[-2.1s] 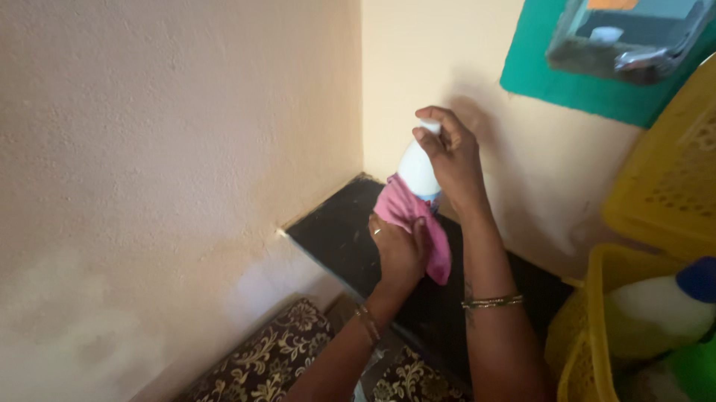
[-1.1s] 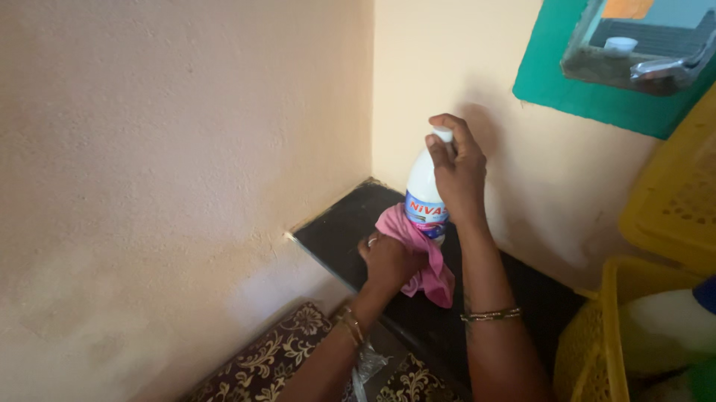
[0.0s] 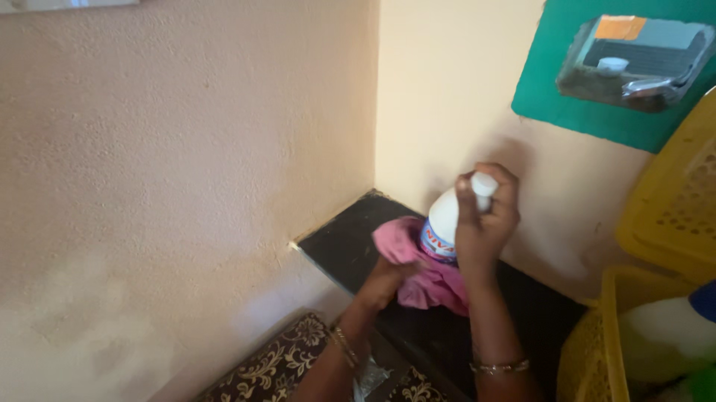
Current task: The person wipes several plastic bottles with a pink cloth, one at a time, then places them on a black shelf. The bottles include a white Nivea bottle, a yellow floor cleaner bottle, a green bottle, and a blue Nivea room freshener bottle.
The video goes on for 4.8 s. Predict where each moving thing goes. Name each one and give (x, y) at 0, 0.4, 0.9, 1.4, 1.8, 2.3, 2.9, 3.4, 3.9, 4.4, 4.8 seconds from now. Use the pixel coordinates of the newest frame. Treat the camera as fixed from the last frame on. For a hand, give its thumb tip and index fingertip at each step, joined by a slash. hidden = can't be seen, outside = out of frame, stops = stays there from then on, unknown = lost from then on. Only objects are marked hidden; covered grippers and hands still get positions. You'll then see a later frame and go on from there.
white Nivas bottle: (451, 223) (436, 228) (478, 227) (407, 212) (377, 170) (380, 159) (381, 158) (387, 167) stops
pink cloth: (420, 266) (389, 263) (432, 306) (432, 306) (426, 286) (429, 283) (422, 307) (471, 187) (589, 222) outside outside
yellow floor cleaner bottle with blue cap: (666, 337) (666, 337) (666, 337) (666, 337) (666, 337) (666, 337) (666, 337) (666, 337) (666, 337) (666, 337) (664, 361)
left hand: (420, 265)/(412, 238) (410, 253)/(399, 225) (448, 273)/(425, 221) (424, 244)/(399, 201) (390, 183)/(368, 159) (393, 174)/(374, 151) (404, 187)/(362, 162) (487, 211)/(500, 207) (518, 210)/(557, 186) outside outside
right hand: (463, 176)/(478, 165) (457, 211)/(483, 196) (515, 190)/(550, 179) (442, 181)/(468, 151) (404, 262)/(411, 245) (416, 250)/(414, 231) (427, 260)/(420, 256) (482, 199)/(474, 169) (455, 271)/(509, 207) outside outside

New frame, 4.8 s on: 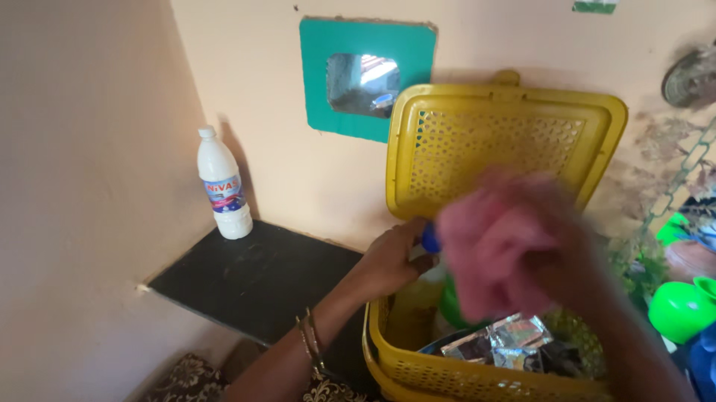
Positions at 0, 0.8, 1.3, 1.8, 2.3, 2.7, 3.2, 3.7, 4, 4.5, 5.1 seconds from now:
pink cloth: (498, 246) (479, 275) (500, 275) (543, 208) (561, 214) (503, 250) (416, 248) (438, 214) (459, 185) (500, 148) (429, 261)
yellow floor cleaner bottle with blue cap: (417, 296) (412, 298) (419, 299) (425, 288) (420, 271) (410, 210) (399, 188) (404, 198) (426, 161) (410, 179) (403, 187)
left hand: (435, 260)/(433, 231) (422, 258)/(435, 229) (425, 255)/(443, 223) (449, 256)/(439, 236) (425, 224)/(416, 216) (386, 131)/(397, 124) (363, 115)/(379, 107) (344, 112)/(374, 112) (399, 158)/(387, 138) (401, 197)/(430, 184) (383, 199)/(414, 195)
right hand: (489, 285)/(449, 232) (480, 271)/(449, 244) (490, 266)/(459, 242) (540, 220)/(534, 166) (553, 216)/(582, 165) (482, 231)/(481, 181) (393, 286)/(365, 260) (417, 222)/(409, 185) (437, 185)/(457, 144) (491, 155)/(500, 126) (446, 273)/(405, 259)

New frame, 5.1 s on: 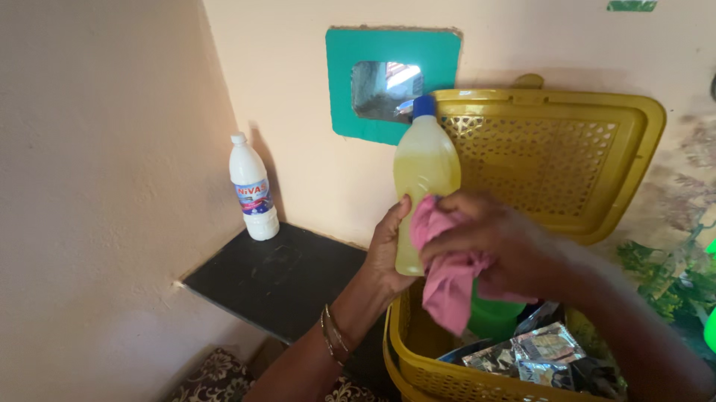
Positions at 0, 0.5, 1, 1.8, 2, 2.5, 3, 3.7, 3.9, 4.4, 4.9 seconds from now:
pink cloth: (450, 264) (488, 171) (482, 183) (489, 174) (491, 178) (493, 180) (446, 195) (447, 194) (434, 211) (583, 117) (515, 164)
yellow floor cleaner bottle with blue cap: (426, 188) (448, 209) (448, 225) (449, 229) (451, 231) (451, 230) (440, 229) (438, 228) (454, 241) (464, 245) (444, 239)
left hand: (405, 199)/(437, 196) (429, 222)/(470, 219) (441, 233)/(455, 229) (440, 248)/(464, 226) (441, 252)/(459, 225) (439, 252)/(459, 222) (420, 243)/(444, 217) (422, 244)/(449, 214) (435, 241)/(451, 225) (450, 276)/(469, 230) (422, 269)/(448, 224)
right hand: (469, 277)/(425, 261) (494, 194)/(471, 148) (472, 196)/(466, 191) (487, 192)/(473, 162) (487, 202)/(477, 167) (486, 196)/(477, 163) (439, 238)/(427, 214) (453, 243)/(434, 210) (431, 273)/(408, 254) (557, 113)/(563, 95) (517, 165)/(515, 130)

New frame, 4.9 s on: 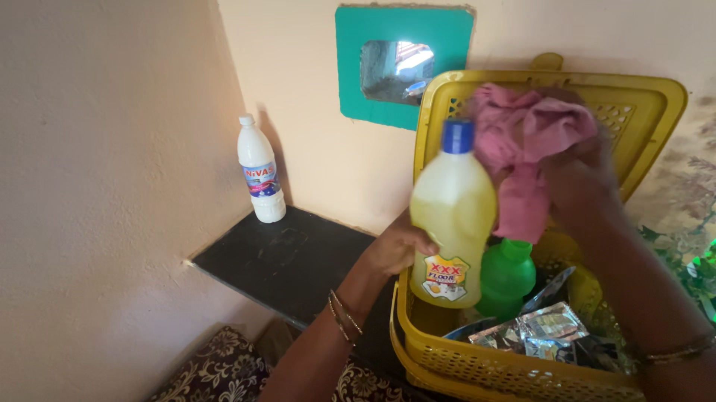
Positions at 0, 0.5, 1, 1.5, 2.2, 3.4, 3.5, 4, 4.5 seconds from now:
pink cloth: (526, 145) (492, 200) (498, 184) (473, 228) (457, 214) (420, 264) stops
yellow floor cleaner bottle with blue cap: (452, 221) (444, 210) (452, 191) (394, 182) (300, 165) (224, 194) stops
left hand: (430, 250)/(456, 206) (426, 234)/(450, 199) (448, 217)/(463, 186) (379, 184)/(417, 174) (298, 173)/(313, 152) (232, 204)/(219, 193) (230, 203)/(217, 193) (233, 206)/(210, 191) (232, 209)/(214, 191)
right hand: (528, 146)/(527, 111) (461, 198)/(465, 151) (481, 180)/(492, 133) (476, 239)/(443, 217) (462, 219)/(434, 184) (432, 275)/(407, 250) (431, 275)/(406, 251) (428, 271)/(406, 248) (426, 263)/(409, 240)

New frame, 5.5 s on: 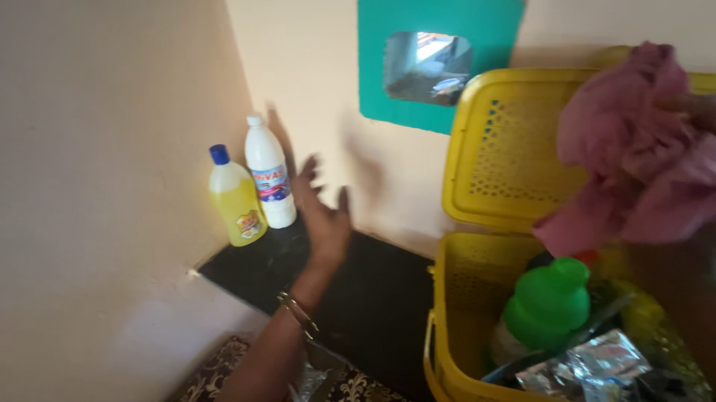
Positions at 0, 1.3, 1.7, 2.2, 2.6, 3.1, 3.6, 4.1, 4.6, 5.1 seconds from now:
pink cloth: (632, 151) (622, 156) (621, 156) (642, 148) (516, 241) (547, 267) (528, 296) (319, 327) (346, 297) (357, 308)
green plastic bottle: (541, 315) (532, 302) (539, 307) (516, 277) (484, 266) (476, 254) (384, 239) (320, 257) (344, 249) (350, 250)
left hand: (345, 191)/(314, 159) (565, 306)/(570, 262) (549, 350)/(561, 304) (544, 270)/(522, 199) (460, 192)/(473, 176) (426, 186)/(448, 181) (303, 199)/(335, 180) (309, 239)/(283, 215) (340, 237)/(325, 203) (349, 277)/(346, 252)
right hand: (601, 159)/(636, 117) (641, 152)/(662, 109) (606, 161)/(647, 120) (620, 160)/(657, 123) (506, 259)/(497, 239) (532, 235)/(511, 215) (542, 275)/(533, 247) (322, 328)/(322, 299) (346, 277)/(363, 233) (351, 295)/(378, 250)

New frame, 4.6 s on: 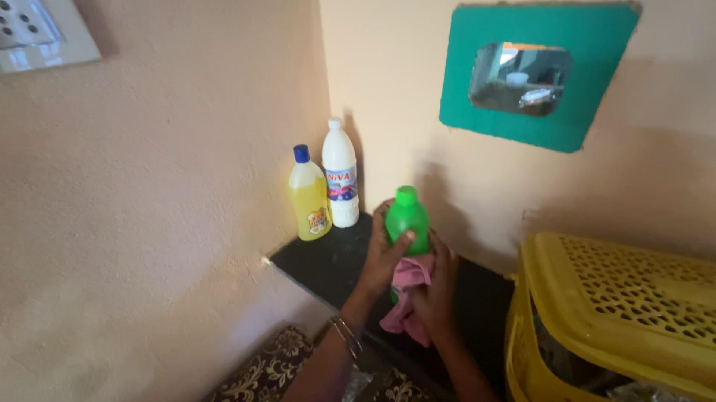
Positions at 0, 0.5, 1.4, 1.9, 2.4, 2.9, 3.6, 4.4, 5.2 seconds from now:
pink cloth: (409, 294) (418, 307) (424, 280) (416, 220) (417, 263) (395, 232) (433, 250) (404, 266) (407, 287)
green plastic bottle: (408, 248) (411, 252) (392, 248) (389, 250) (388, 247) (388, 254) (399, 247) (372, 235) (370, 243)
left hand: (412, 233)/(397, 201) (413, 275)/(410, 251) (409, 287)/(398, 247) (405, 284)/(386, 247) (406, 287)/(386, 248) (407, 293)/(388, 249) (400, 285)/(380, 250) (376, 274)/(373, 234) (391, 275)/(368, 241)
right hand: (409, 275)/(431, 233) (412, 294)/(443, 252) (412, 280)/(438, 242) (401, 234)/(420, 189) (424, 249)/(415, 227) (399, 207)/(392, 182) (435, 232)/(441, 222) (423, 231)/(410, 231) (404, 254)/(398, 245)

